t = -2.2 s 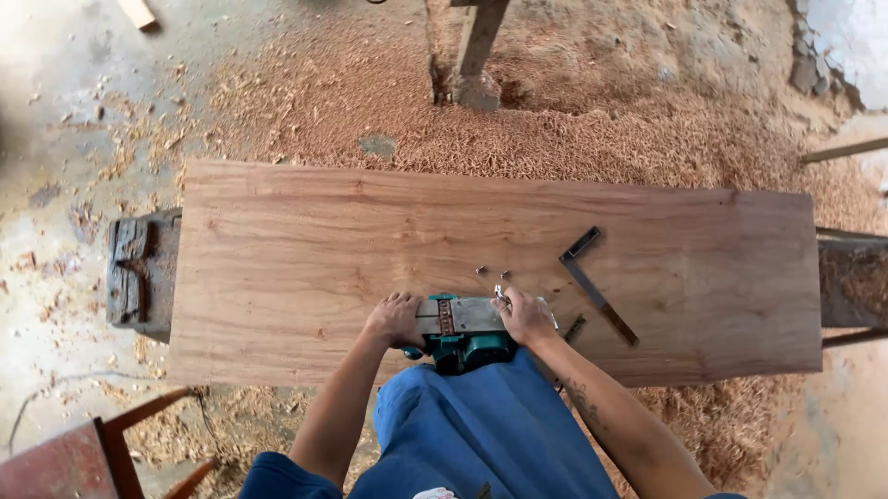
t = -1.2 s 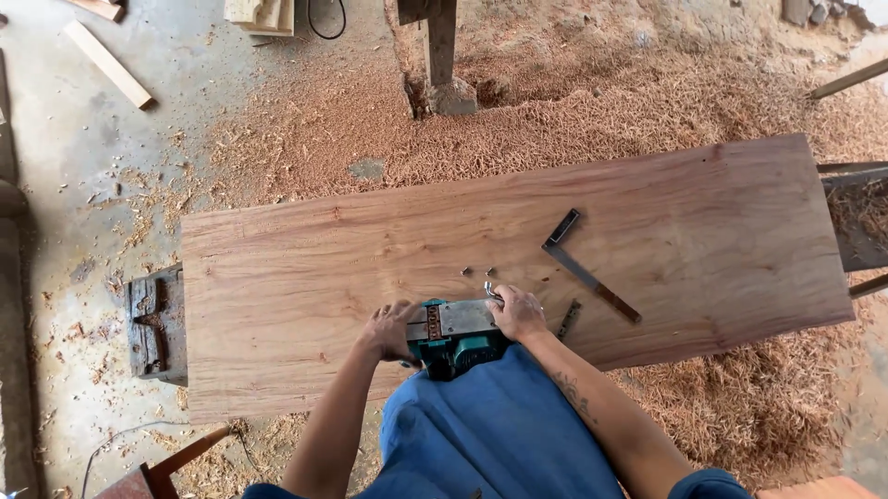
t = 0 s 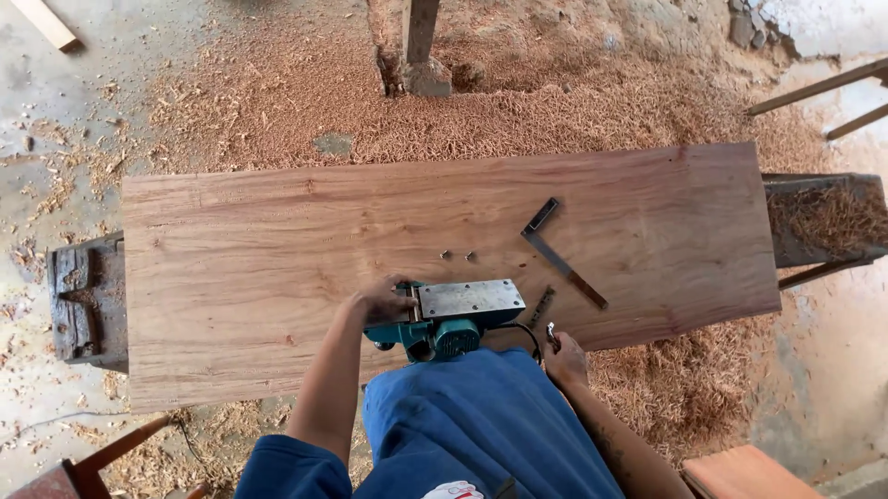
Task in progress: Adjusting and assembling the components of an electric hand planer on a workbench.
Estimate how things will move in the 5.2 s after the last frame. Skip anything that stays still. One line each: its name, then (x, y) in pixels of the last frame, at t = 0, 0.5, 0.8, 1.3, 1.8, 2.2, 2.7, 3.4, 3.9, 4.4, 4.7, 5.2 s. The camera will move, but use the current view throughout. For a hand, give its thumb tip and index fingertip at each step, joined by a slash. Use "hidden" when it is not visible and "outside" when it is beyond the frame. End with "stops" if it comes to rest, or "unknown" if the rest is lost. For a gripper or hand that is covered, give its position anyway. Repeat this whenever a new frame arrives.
L-shaped chrome socket wrench: (552, 335) (554, 347) (544, 327) (517, 282) (506, 338) (524, 331) (533, 321) (482, 290) (451, 281) (448, 282) (446, 284) (447, 295)
left hand: (415, 306)/(413, 283) (417, 308)/(409, 283) (419, 305)/(403, 283) (406, 322)/(351, 319) (448, 287)/(382, 268) (443, 285)/(388, 273) (422, 296)/(370, 289) (425, 301)/(390, 302) (427, 303)/(394, 306) (428, 302)/(391, 306) (430, 304)/(393, 307) (419, 303)/(380, 306)
right hand: (544, 339)/(553, 336) (544, 349)/(553, 350) (535, 331)/(543, 330) (504, 281)/(517, 292) (495, 338)/(506, 351) (513, 331)/(518, 339) (522, 320)/(525, 325) (479, 289)/(475, 287) (454, 282)/(446, 275) (451, 284)/(446, 277) (451, 285)/(447, 279) (453, 301)/(441, 293)

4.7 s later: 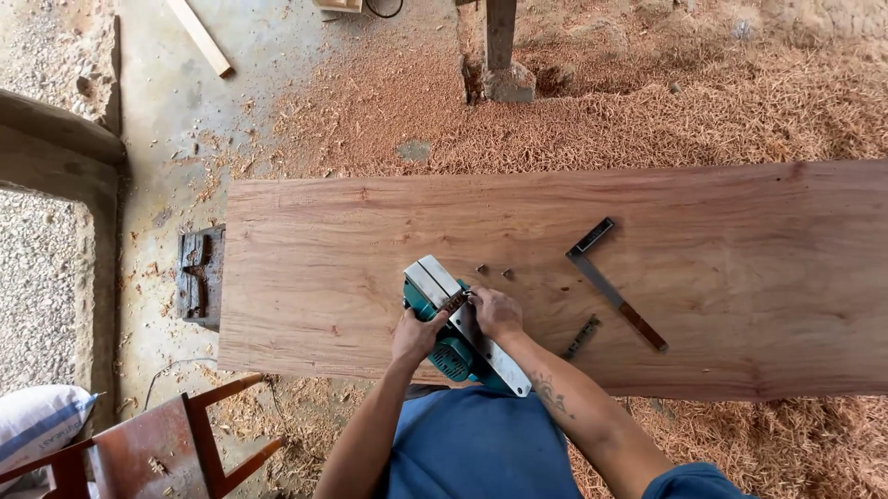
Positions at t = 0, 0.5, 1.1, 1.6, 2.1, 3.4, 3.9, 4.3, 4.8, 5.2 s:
teal electric hand planer: (461, 327) (457, 326) (455, 326) (457, 331) (458, 330) (440, 330) stops
L-shaped chrome socket wrench: (469, 295) (453, 308) (448, 309) (452, 307) (519, 298) (514, 302) stops
dark perforated blade clamp plate: (581, 337) (581, 337) (581, 337) (581, 337) (581, 337) (572, 324) (574, 326) (568, 336) (511, 334) (501, 320)
left hand: (445, 313)/(417, 311) (438, 310)/(409, 308) (437, 311)/(410, 309) (441, 313)/(407, 308) (446, 312)/(407, 305) (441, 314)/(418, 285) (448, 317)/(425, 285) (441, 325)/(422, 294) (447, 348)/(441, 314) (456, 349)/(438, 309)
right hand: (472, 297)/(472, 290) (460, 314)/(449, 304) (457, 317)/(444, 306) (462, 313)/(457, 300) (501, 316)/(508, 299) (551, 325)/(573, 323) (561, 332)/(587, 333) (566, 332)/(567, 327) (511, 323)/(512, 321) (498, 318)/(496, 311)

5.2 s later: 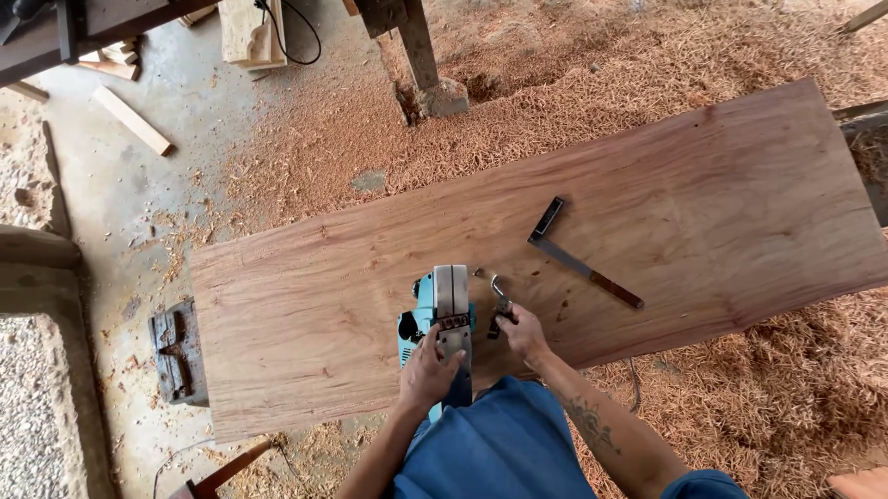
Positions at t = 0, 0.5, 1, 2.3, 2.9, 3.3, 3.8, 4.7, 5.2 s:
dark perforated blade clamp plate: (498, 317) (497, 310) (484, 319) (476, 316) (479, 316) (480, 322) (483, 323) (490, 326) (492, 322)
left hand: (463, 355)/(436, 323) (457, 351)/(435, 323) (453, 359)/(441, 327) (453, 358)/(433, 326) (449, 362)/(432, 326) (450, 359)/(434, 325) (444, 350)/(437, 320) (438, 345)/(435, 338) (448, 356)/(439, 325)

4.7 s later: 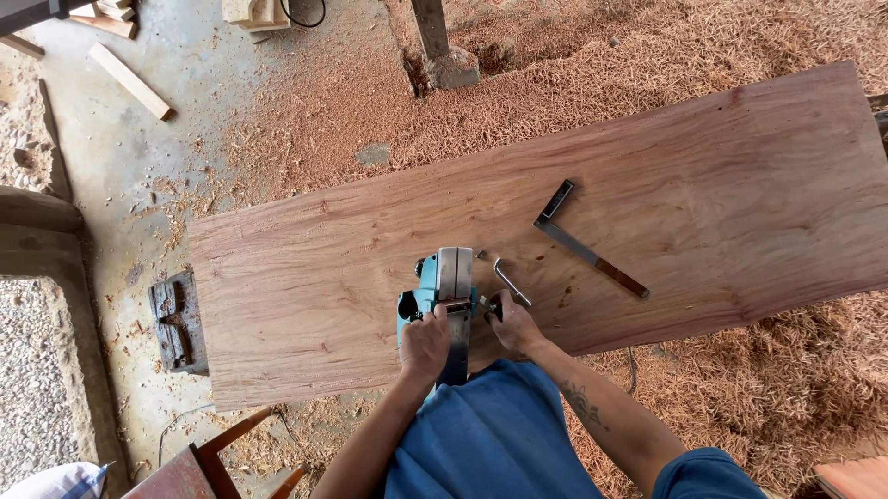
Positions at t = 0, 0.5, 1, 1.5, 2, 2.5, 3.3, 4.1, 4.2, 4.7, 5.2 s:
left hand: (438, 325)/(435, 318) (447, 337)/(439, 305) (440, 325)/(438, 304) (440, 323)/(436, 315) (437, 327)/(434, 319) (444, 336)/(437, 308) (443, 335)/(437, 309) (441, 334)/(438, 304) (439, 330)/(438, 300) (439, 322)/(437, 294) (440, 317)/(438, 303)
right hand: (488, 313)/(496, 297) (486, 309)/(494, 295) (485, 307)/(493, 297) (488, 308)/(493, 297) (488, 313)/(478, 308) (495, 313)/(497, 305) (510, 313)/(502, 302) stops

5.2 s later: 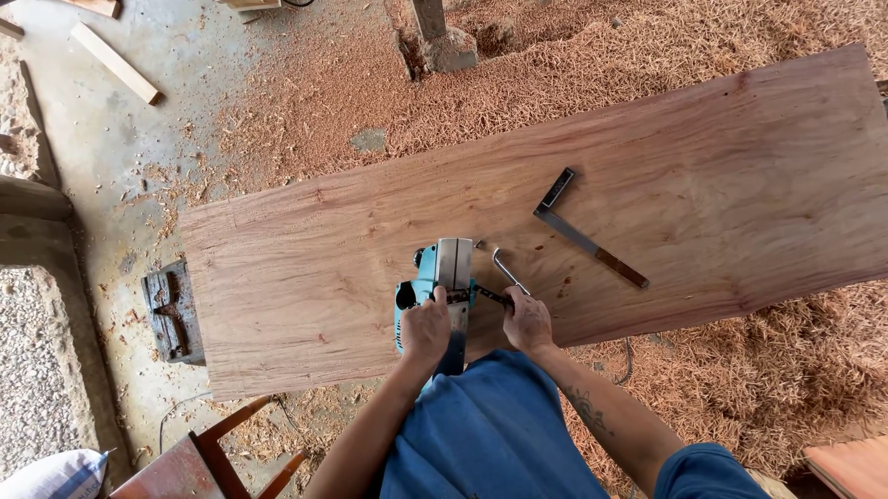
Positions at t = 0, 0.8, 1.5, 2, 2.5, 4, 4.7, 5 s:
dark perforated blade clamp plate: (493, 295) (494, 297) (491, 297) (489, 296) (483, 295) (470, 290) (477, 292) (479, 293)
right hand: (508, 304)/(506, 294) (508, 307)/(505, 295) (508, 307)/(505, 296) (506, 306)/(502, 295) (504, 301)/(496, 288) (494, 290)/(482, 286) (504, 294)/(492, 285) (504, 295)/(493, 287)

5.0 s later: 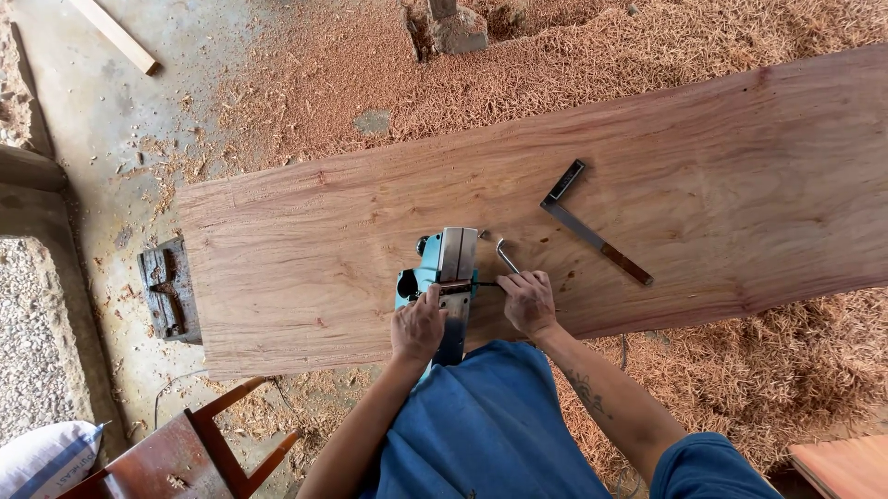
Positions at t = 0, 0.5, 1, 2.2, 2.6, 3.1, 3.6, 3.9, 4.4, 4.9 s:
dark perforated blade clamp plate: (484, 284) (484, 284) (472, 290) (459, 286) (457, 287) (457, 287) (455, 285) (452, 284) stops
left hand: (446, 311)/(434, 291) (444, 312)/(435, 290) (440, 308)/(432, 296) (446, 289)/(439, 286) (444, 287)/(437, 287) (439, 284)/(427, 266) (434, 285)/(422, 265) stops
right hand: (511, 288)/(499, 279) (510, 290)/(498, 280) (496, 292)/(488, 284) (474, 289)/(465, 279) (468, 294)/(460, 281) (464, 291)/(464, 279) (460, 289)/(459, 277) (459, 289)/(458, 278) (458, 287)/(456, 277) (456, 289)/(462, 283)

